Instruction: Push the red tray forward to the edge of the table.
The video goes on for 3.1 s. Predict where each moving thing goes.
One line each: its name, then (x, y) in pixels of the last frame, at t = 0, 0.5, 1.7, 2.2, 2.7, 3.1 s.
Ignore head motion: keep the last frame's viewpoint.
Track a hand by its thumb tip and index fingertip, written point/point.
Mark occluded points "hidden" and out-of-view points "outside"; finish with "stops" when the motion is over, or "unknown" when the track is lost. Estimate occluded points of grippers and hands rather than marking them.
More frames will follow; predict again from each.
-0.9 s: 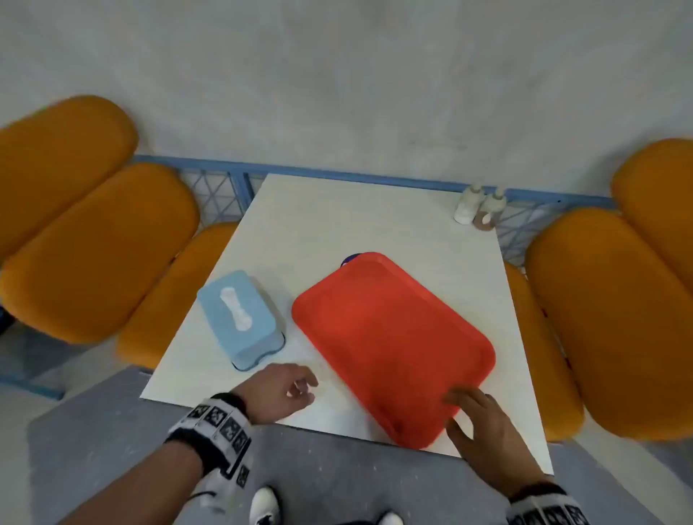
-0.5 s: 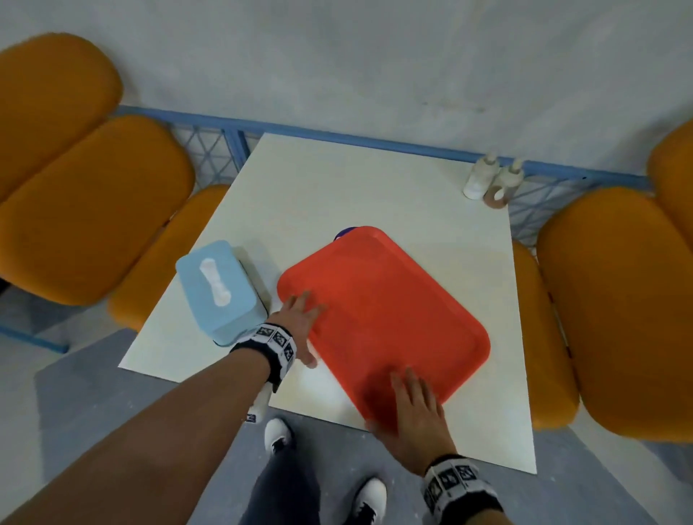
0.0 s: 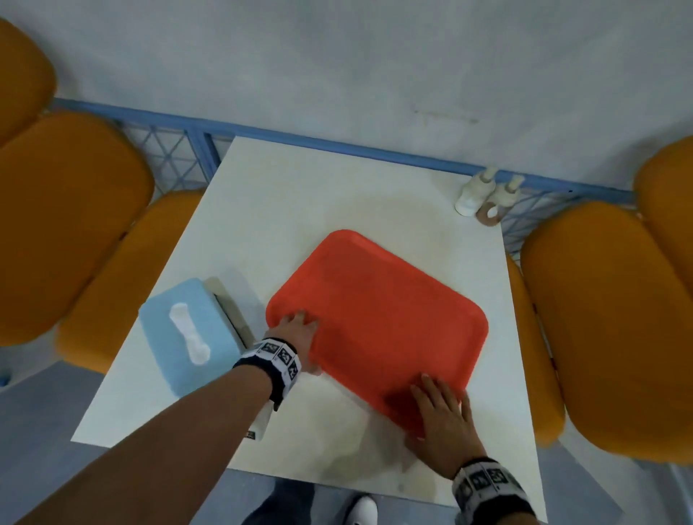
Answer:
red plastic tray: (378, 326) (358, 249) (381, 195) stops
left hand: (320, 372)/(316, 321) (309, 298)/(309, 286) (317, 230)/(319, 237) stops
right hand: (409, 440)/(413, 390) (415, 321)/(409, 307) (428, 252)/(423, 241) stops

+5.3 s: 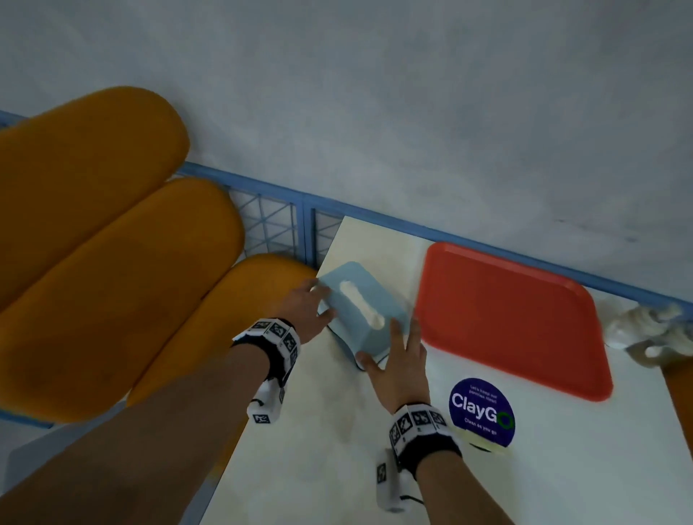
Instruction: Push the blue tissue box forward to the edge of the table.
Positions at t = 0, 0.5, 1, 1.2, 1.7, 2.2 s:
light blue tissue box: (362, 308) (370, 258) (379, 228) (383, 225) stops
left hand: (334, 310)/(327, 287) (342, 283)/(341, 259) (347, 230)/(347, 227) (359, 235)/(360, 208) (358, 238)/(360, 218) (358, 235)/(347, 212)
right hand: (362, 353)/(395, 319) (402, 278)/(399, 258) (406, 242)/(400, 235) (395, 245)/(402, 226) (394, 244)/(402, 228) (396, 241)/(407, 225)

